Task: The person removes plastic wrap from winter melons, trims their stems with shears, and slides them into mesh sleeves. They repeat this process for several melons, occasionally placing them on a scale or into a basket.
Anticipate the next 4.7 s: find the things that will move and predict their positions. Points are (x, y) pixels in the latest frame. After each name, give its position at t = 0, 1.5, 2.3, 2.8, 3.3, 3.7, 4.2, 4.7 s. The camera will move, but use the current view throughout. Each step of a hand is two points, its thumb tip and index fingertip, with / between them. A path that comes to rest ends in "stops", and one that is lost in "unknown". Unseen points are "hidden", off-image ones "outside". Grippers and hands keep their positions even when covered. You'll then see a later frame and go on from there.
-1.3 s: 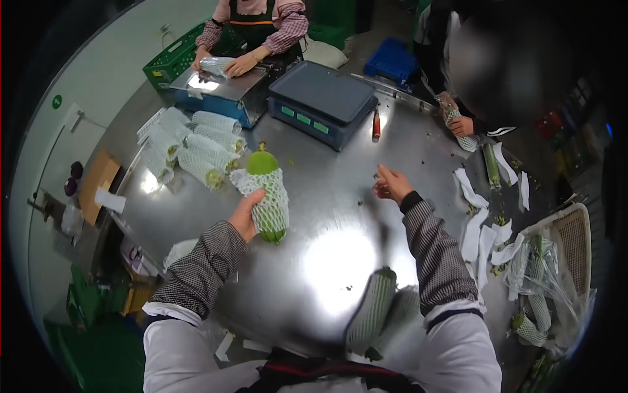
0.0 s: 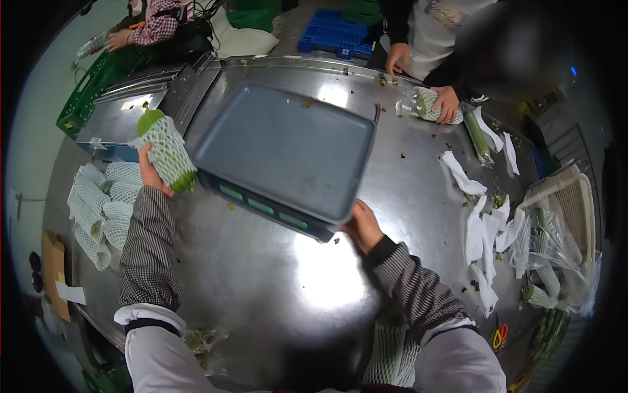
green winter melon in white mesh sleeve: (165, 149) (443, 356) (462, 362) (459, 258) (452, 262) (452, 262) (452, 262) (466, 257)
gray digital scale: (285, 160) (425, 247) stops
slim winter melon in white mesh sleeve: (386, 352) (386, 352) (386, 352) (386, 352) (385, 351) outside (234, 280) (219, 259)
green winter melon in flared white mesh sleeve: (408, 362) (408, 362) (408, 362) (408, 362) (414, 359) outside (275, 289) (291, 275)
left hand: (151, 143)/(170, 131) (468, 367)/(456, 330) (480, 374)/(465, 344) (473, 268)/(445, 232) (392, 362)/(363, 347) outside/(350, 381) (235, 289)/(213, 263) (467, 307)/(457, 260)
right hand: (346, 201)/(342, 207) (474, 354)/(473, 348) (493, 344)/(491, 343) (469, 373)/(468, 373) (423, 362)/(419, 351) outside/(378, 389) (265, 307)/(277, 283) (344, 383)/(351, 369)

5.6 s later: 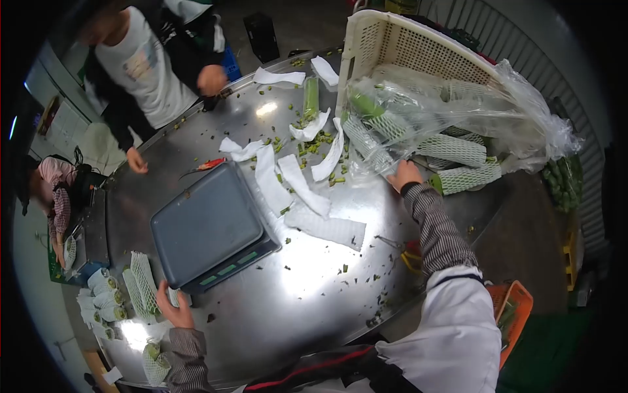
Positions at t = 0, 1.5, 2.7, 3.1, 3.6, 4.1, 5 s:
plump winter melon in white mesh sleeve: (372, 146) (265, 365) (283, 376) (289, 361) (260, 356) (253, 325) (252, 331)
shears with red and yellow handles: (405, 253) (405, 253) (405, 253) (405, 253) (405, 253) (404, 248) (385, 255)
left hand: (178, 295)/(161, 282) (285, 340)/(259, 316) (297, 357)/(277, 313) (297, 359)/(276, 317) (239, 305)/(273, 296) (233, 294)/(244, 285) (229, 309)/(240, 298)
right hand: (388, 176)/(397, 164) (292, 308)/(307, 303) (311, 312)/(307, 304) (319, 281)/(318, 284) (337, 264)/(342, 254) (405, 267)/(409, 258) (389, 266)/(396, 262)

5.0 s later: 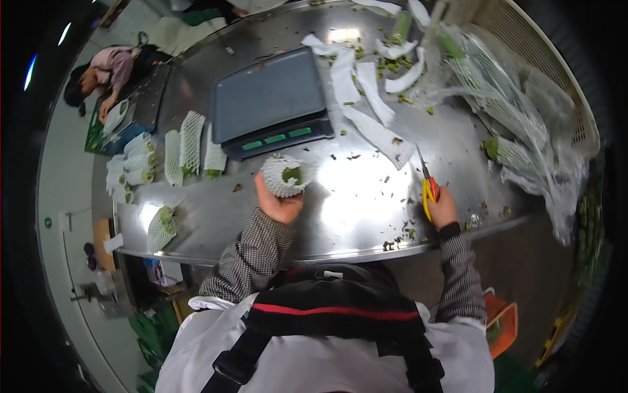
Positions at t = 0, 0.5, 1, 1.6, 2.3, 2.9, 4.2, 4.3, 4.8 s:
plump winter melon in white mesh sleeve: (285, 175) (278, 175) (261, 181) (185, 131) (202, 152) stops
shears with red and yellow handles: (428, 184) (332, 199) (318, 212) stops
large clear plastic bag: (505, 113) (505, 113) (505, 113) (505, 113) (520, 114) (536, 85) (517, 73) stops
long winter melon in white mesh sleeve: hidden hidden hidden hidden hidden (539, 110) (524, 115) (527, 120) (442, 157)
left hand: (266, 166)/(281, 159) (256, 167)/(277, 157) (230, 174)/(252, 165) (193, 139)/(179, 134) (418, 108)/(424, 95) (423, 1)/outside (318, 16)/(318, 23) (299, 12)/(297, 19) (431, 152)/(431, 150)
right hand: (428, 196)/(435, 195) (333, 219)/(348, 190) (312, 223)/(329, 212) (323, 220)/(332, 211) (523, 113)/(516, 121) (585, 135)/(586, 123) (521, 134)/(527, 116) (519, 140)/(526, 123) (432, 189)/(437, 170)

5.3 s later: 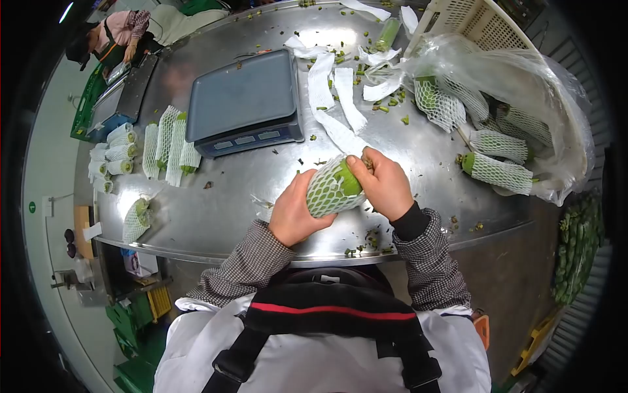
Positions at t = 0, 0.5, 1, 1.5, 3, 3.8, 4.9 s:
long winter melon in white mesh sleeve: (336, 187) (305, 224) (319, 223) (333, 230) (312, 199) (344, 183) (342, 181)
left hand: (333, 211)/(319, 173) (302, 232)/(324, 208) (304, 232)/(334, 218) (326, 237)/(342, 214) (329, 224)/(310, 173) (349, 223)/(340, 179) (319, 215)/(309, 172)
right hand: (350, 162)/(365, 169) (348, 178)/(353, 186) (351, 175)/(349, 173) (372, 171)/(370, 168) (327, 239)/(326, 221) (373, 177)/(385, 137) (380, 174)/(393, 142)

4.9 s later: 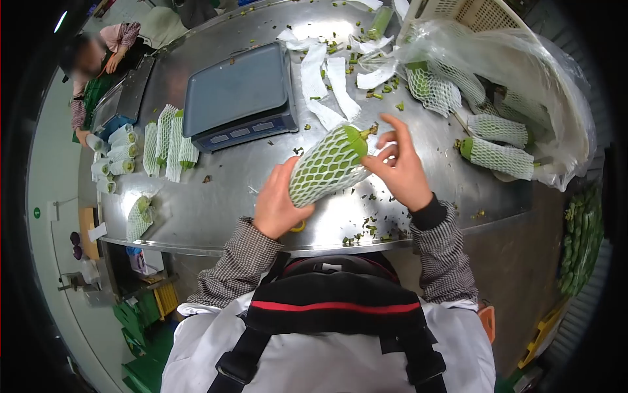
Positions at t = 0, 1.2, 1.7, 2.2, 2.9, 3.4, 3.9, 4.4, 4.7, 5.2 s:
shears with red and yellow handles: (291, 221) (277, 207) (247, 209) (267, 205) (320, 208) stops
long winter melon in white mesh sleeve: (329, 165) (210, 181) (192, 191) (197, 188) (190, 207) (202, 207) (210, 204) (221, 206) (220, 205) (213, 212)
left hand: (310, 201)/(298, 159) (193, 180)/(210, 168) (180, 189)/(191, 178) (184, 185)/(200, 175) (170, 216)/(208, 201) (195, 216)/(221, 206) (190, 210)/(214, 199) (198, 224)/(228, 204) (223, 234)/(224, 194) (177, 216)/(219, 209)
right hand: (366, 157)/(380, 124) (289, 208)/(293, 205) (262, 237)/(261, 199) (266, 218)/(279, 216) (231, 164)/(232, 160) (197, 226)/(191, 224) (222, 200)/(227, 194) (240, 190)/(246, 188) (220, 183)/(221, 161) (221, 188)/(224, 183)

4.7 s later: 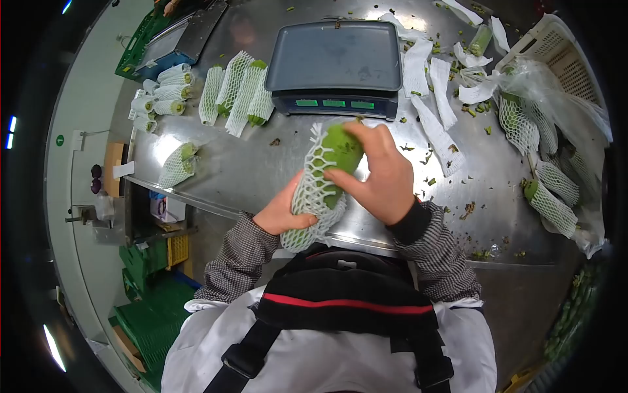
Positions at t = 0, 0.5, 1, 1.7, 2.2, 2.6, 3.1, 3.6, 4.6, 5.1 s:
long winter melon in white mesh sleeve: (322, 183) (294, 184) (232, 78) (230, 92) stops
thick winter melon in white mesh sleeve: (551, 207) (551, 207) (551, 207) (546, 207) (474, 187) (442, 175) (436, 193) (434, 222) (419, 214) (399, 203)
left hand: (318, 218)/(320, 169) (251, 180)/(300, 182) (229, 102)/(210, 87) (409, 180)/(413, 170) (475, 215)/(467, 162) (414, 200)/(420, 156) (407, 216)/(419, 167) (416, 247)/(433, 198) (401, 173)/(421, 193) (390, 197)/(400, 183)
right hand: (345, 160)/(358, 135) (325, 163)/(330, 158) (395, 189)/(398, 190) (534, 208)/(540, 188) (483, 184)/(487, 162) (472, 187)/(481, 163) (481, 178)/(483, 177) (484, 179)/(476, 168) (468, 168)/(457, 160) (429, 195)/(441, 182)

